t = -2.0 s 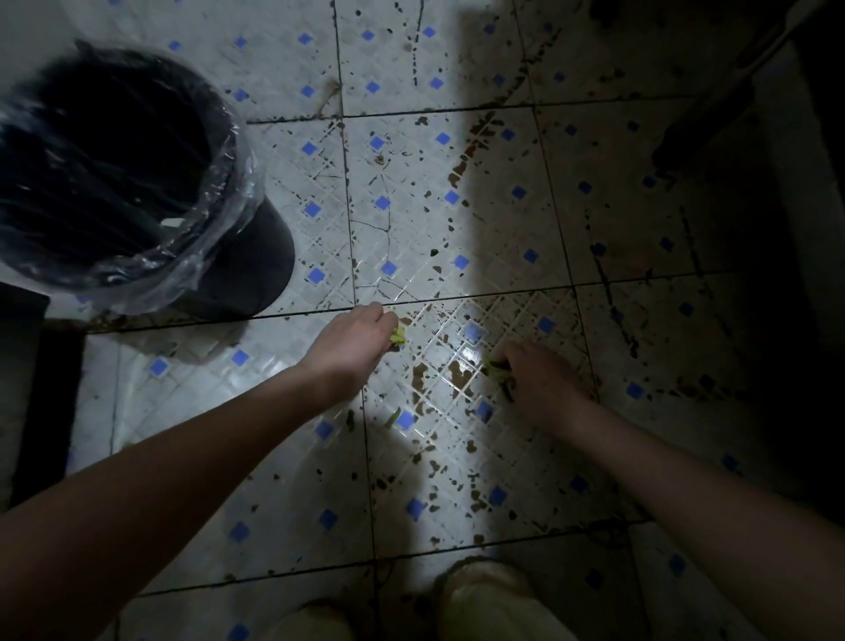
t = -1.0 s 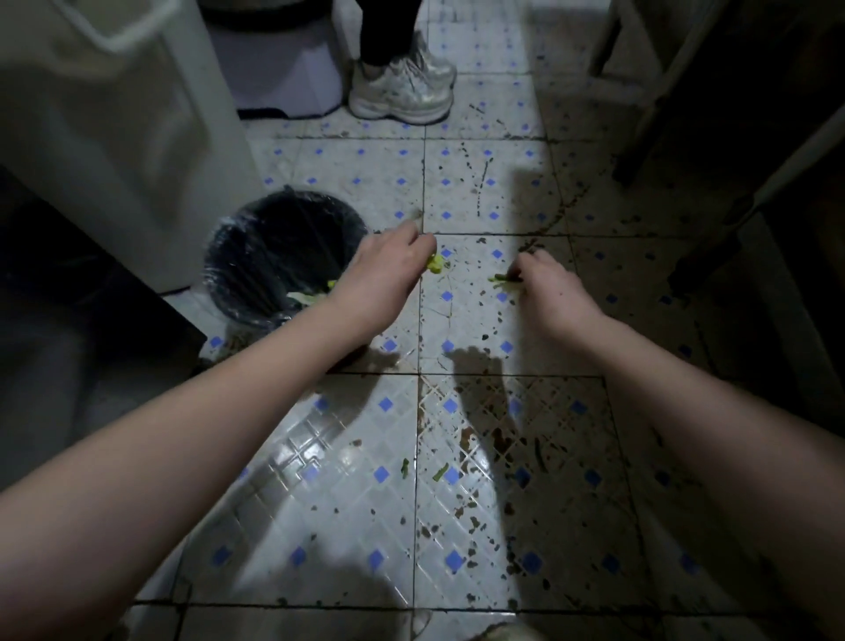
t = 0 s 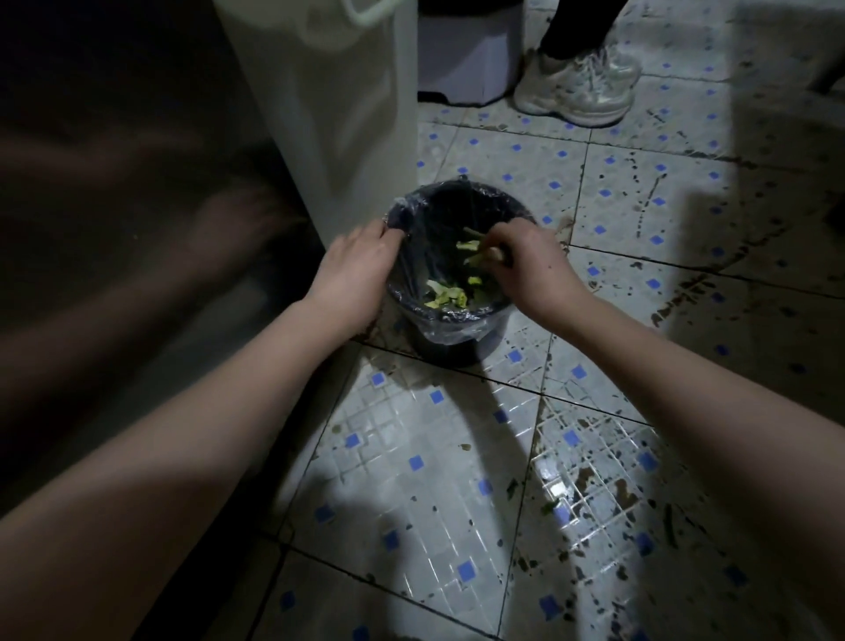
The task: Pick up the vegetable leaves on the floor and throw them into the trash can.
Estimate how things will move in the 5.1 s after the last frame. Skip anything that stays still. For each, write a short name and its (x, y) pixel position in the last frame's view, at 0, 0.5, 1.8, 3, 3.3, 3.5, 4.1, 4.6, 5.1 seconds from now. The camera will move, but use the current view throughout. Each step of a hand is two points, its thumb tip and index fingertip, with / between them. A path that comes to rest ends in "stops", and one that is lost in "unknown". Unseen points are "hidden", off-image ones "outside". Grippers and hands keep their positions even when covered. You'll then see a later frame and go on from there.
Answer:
left hand: (376, 260)/(395, 229) (463, 265)/(473, 239) (483, 505)/(521, 485) (444, 472)/(468, 464) (447, 462)/(465, 453) (456, 448)/(464, 448) (447, 438)/(461, 437) (488, 488)/(496, 489) (485, 481)/(493, 488)
right hand: (486, 259)/(484, 248) (563, 287)/(549, 266) (653, 530)/(635, 503) (598, 512)/(564, 476) (587, 512)/(558, 481) (595, 515)/(560, 479) (565, 514)/(544, 490) (578, 510)/(555, 502) (581, 498)/(570, 498)

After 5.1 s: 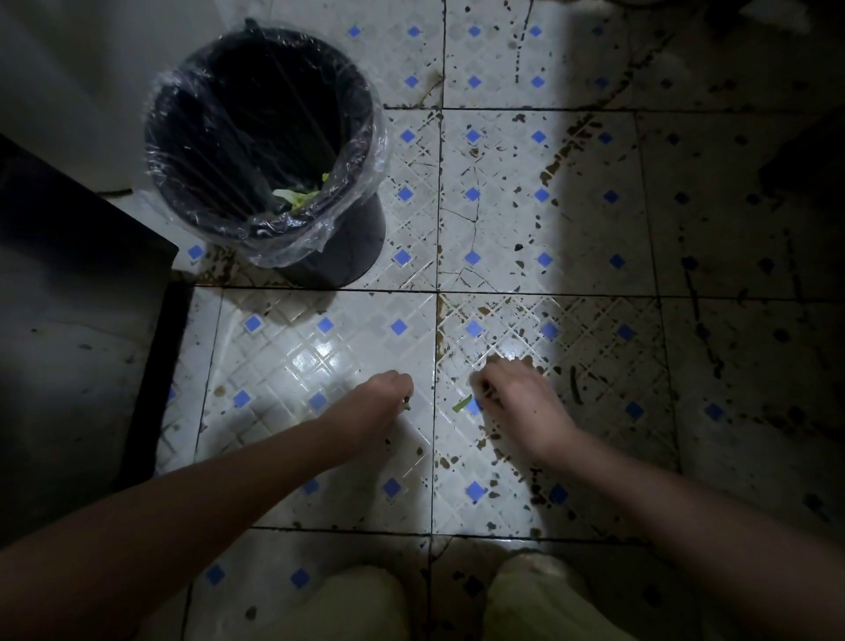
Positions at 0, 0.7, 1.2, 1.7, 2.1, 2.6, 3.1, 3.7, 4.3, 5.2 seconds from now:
small dark green leaf scrap: (405, 400) (401, 383) (398, 386) (400, 385) (433, 381) (449, 382) (434, 377) (413, 352) (427, 248) hidden
short green stem piece: (462, 403) (462, 403) (462, 403) (501, 388) (535, 374) (562, 380) (559, 375) (504, 344) (509, 233) (296, 140)
left hand: (394, 398)/(403, 403) (381, 391)/(392, 388) (388, 387)/(392, 387) (389, 391)/(392, 389) (425, 377)/(430, 378) (443, 372)/(443, 379) (432, 367)/(429, 372) (407, 348)/(407, 351) (411, 244)/(415, 246) (214, 178)/(207, 175)
right hand: (487, 388)/(477, 390) (477, 391)/(466, 365) (479, 395)/(448, 370) (490, 407)/(458, 398) (538, 377)/(534, 382) (569, 387)/(573, 400) (572, 381)/(574, 393) (525, 345)/(512, 350) (512, 234)/(507, 228) (311, 135)/(306, 121)

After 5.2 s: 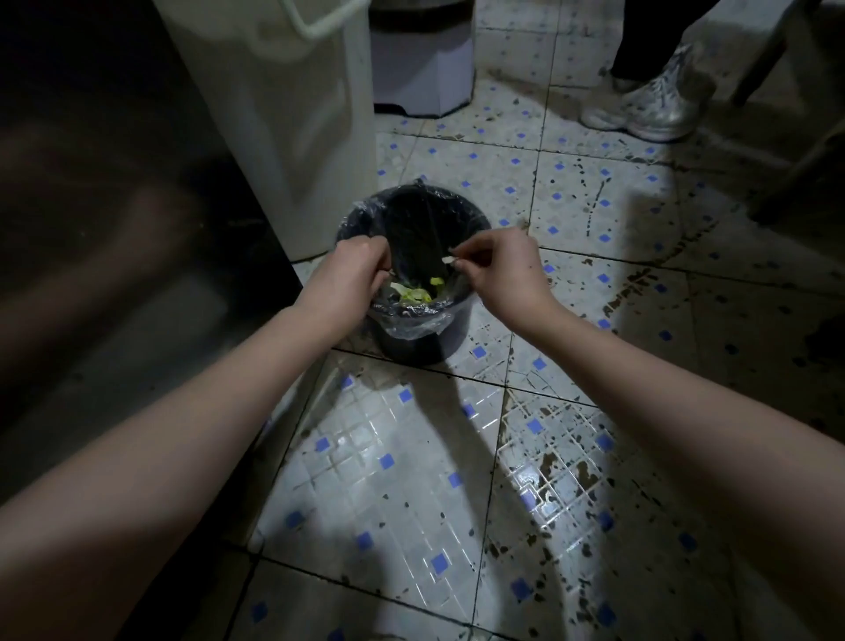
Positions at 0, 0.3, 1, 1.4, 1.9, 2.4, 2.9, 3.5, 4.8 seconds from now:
tiny dark leaf scrap: (582, 363) (582, 363) (582, 363) (582, 363) (582, 363) (581, 366) (570, 316) (479, 260) hidden
left hand: (382, 272)/(379, 270) (374, 268)/(373, 266) (478, 268)/(474, 256) (525, 331)/(535, 317) (522, 349)/(528, 337) (517, 346)/(522, 340) (499, 353)/(505, 344) (398, 387)/(403, 377) (341, 3)/outside
right hand: (459, 257)/(456, 248) (460, 254)/(447, 240) (568, 301)/(556, 287) (617, 355)/(609, 338) (590, 362)/(585, 356) (593, 360)/(585, 359) (570, 313)/(569, 313) (478, 256)/(481, 258) (601, 46)/(565, 24)

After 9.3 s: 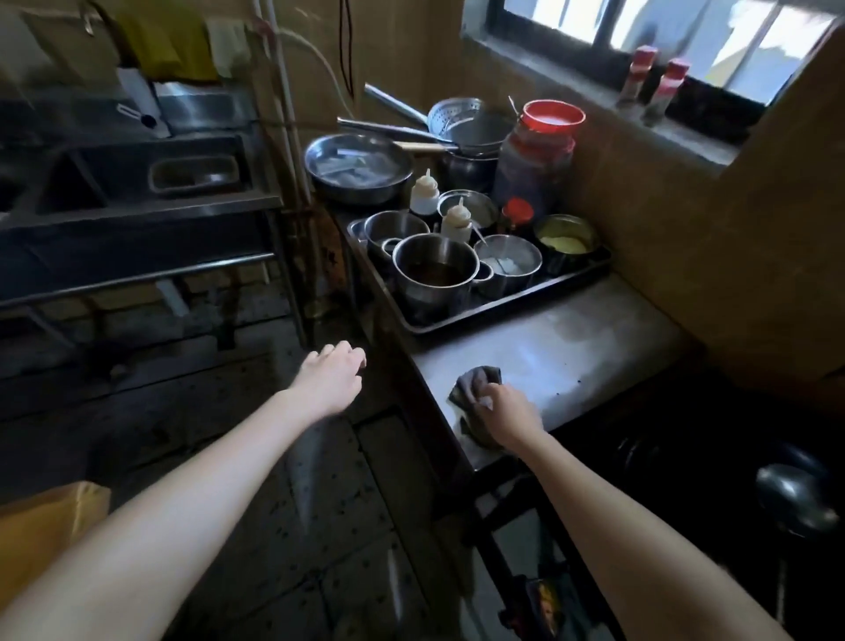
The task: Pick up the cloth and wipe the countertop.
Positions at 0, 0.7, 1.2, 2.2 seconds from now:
gray cloth: (475, 395) (469, 396) (353, 335) (239, 213)
left hand: (358, 370)/(362, 359) (347, 364)/(348, 357) (226, 310)/(228, 304) (128, 181)/(129, 181)
right hand: (482, 403)/(485, 405) (468, 401)/(463, 395) (343, 327)/(337, 316) (219, 181)/(216, 179)

